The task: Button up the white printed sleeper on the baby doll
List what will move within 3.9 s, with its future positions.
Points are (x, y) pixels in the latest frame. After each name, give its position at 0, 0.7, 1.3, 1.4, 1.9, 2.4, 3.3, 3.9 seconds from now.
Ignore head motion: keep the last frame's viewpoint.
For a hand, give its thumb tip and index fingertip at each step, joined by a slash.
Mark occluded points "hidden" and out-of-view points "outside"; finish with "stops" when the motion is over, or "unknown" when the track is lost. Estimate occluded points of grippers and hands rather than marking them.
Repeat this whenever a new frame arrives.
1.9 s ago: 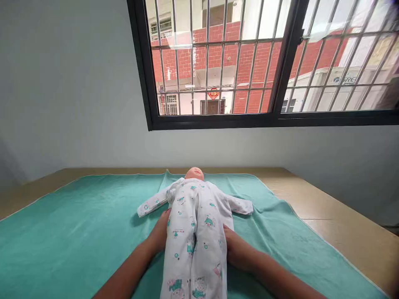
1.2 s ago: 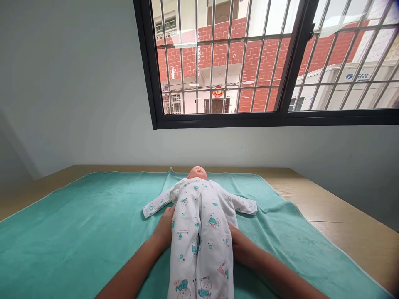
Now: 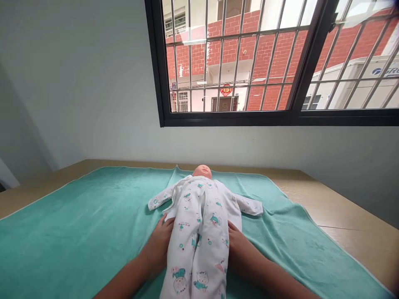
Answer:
left hand: (181, 242)/(193, 227) (185, 246)/(191, 235) (166, 218)/(168, 218) (163, 216)/(166, 211) (166, 217)/(171, 213) (165, 224)/(169, 211) (171, 230)/(178, 228) (174, 239)/(177, 240)

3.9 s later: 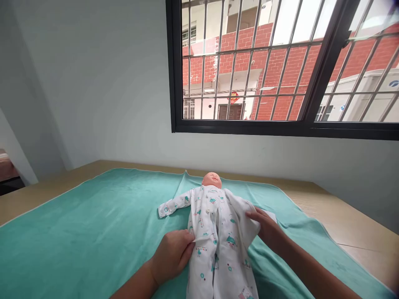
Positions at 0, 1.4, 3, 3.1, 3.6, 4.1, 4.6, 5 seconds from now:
left hand: (192, 244)/(195, 245) (195, 243)/(192, 249) (212, 187)/(211, 191) (210, 185)/(211, 187) (210, 183)/(211, 186) (210, 183)/(210, 186) (211, 183)/(211, 187) (210, 187)/(211, 188)
right hand: (243, 211)/(233, 207) (208, 182)/(208, 181) (215, 188)/(216, 190) (215, 186)/(217, 189) (212, 184)/(212, 186) (209, 186)/(210, 188) (212, 187)/(210, 187) (210, 191)/(210, 189)

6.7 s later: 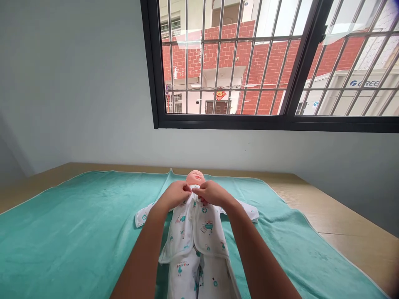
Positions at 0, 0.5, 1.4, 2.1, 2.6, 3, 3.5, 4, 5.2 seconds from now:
left hand: (190, 195)/(191, 197) (197, 193)/(193, 199) (201, 193)/(194, 199) (201, 193)/(194, 198) (202, 194)/(198, 199) (198, 198)/(197, 201) (197, 198)/(196, 200) (197, 198)/(196, 193) (190, 218)/(193, 220)
right hand: (194, 192)/(203, 201) (203, 204)/(202, 204) (200, 194)/(201, 195) (199, 192)/(199, 195) (201, 199)/(202, 198) (198, 202)/(202, 199) (201, 201)/(201, 199) (200, 201)/(200, 199) (192, 222)/(202, 224)

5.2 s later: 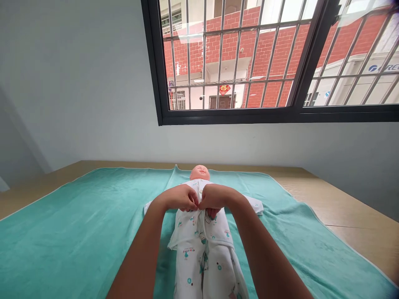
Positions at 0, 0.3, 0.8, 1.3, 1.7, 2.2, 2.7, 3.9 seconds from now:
white printed baby sleeper: (201, 218) (201, 219) (203, 219) (204, 223) (203, 225) (202, 226) stops
left hand: (194, 209)/(197, 211) (203, 211)/(198, 213) (203, 210)/(201, 211) (202, 208)/(202, 214) stops
right hand: (196, 213)/(206, 215) (205, 208)/(206, 211) (204, 206)/(209, 210) (206, 206)/(209, 217) (204, 208)/(204, 217) (205, 213)/(205, 217) (201, 217)/(204, 217) (206, 210)/(207, 212)

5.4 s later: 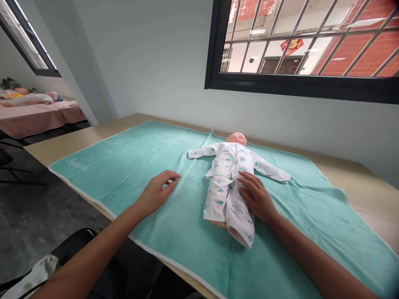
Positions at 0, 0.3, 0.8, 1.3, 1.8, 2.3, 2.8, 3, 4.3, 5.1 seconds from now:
left hand: (177, 181)/(182, 180) (202, 179)/(208, 179) (226, 178)/(232, 173) (224, 177)/(227, 177) (222, 176)/(226, 178) (210, 164)/(209, 168) (196, 150)/(191, 156) (194, 150)/(192, 156) (186, 148)/(182, 150) (204, 153)/(204, 148)
right hand: (242, 189)/(236, 181) (246, 184)/(246, 186) (244, 189)/(248, 188) (248, 188)/(246, 189) (247, 188)/(242, 185) (257, 187)/(255, 188) (287, 177)/(286, 183) (287, 176)/(289, 183) (299, 173)/(301, 182) (274, 175)/(274, 165)

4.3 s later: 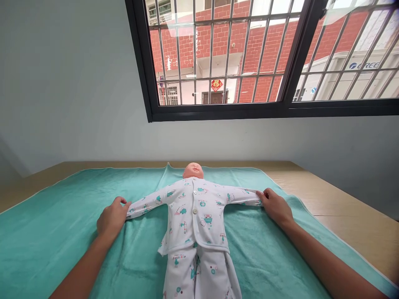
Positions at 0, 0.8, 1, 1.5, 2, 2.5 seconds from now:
left hand: (130, 202)/(126, 205) (156, 203)/(157, 193) (153, 204)/(153, 196) (157, 220)/(159, 221) (173, 259)/(174, 230) (174, 258)/(174, 236)
right hand: (258, 192)/(264, 200) (239, 203)/(235, 190) (240, 203)/(235, 193) (241, 207)/(238, 206) (224, 256)/(215, 249) (228, 250)/(231, 262)

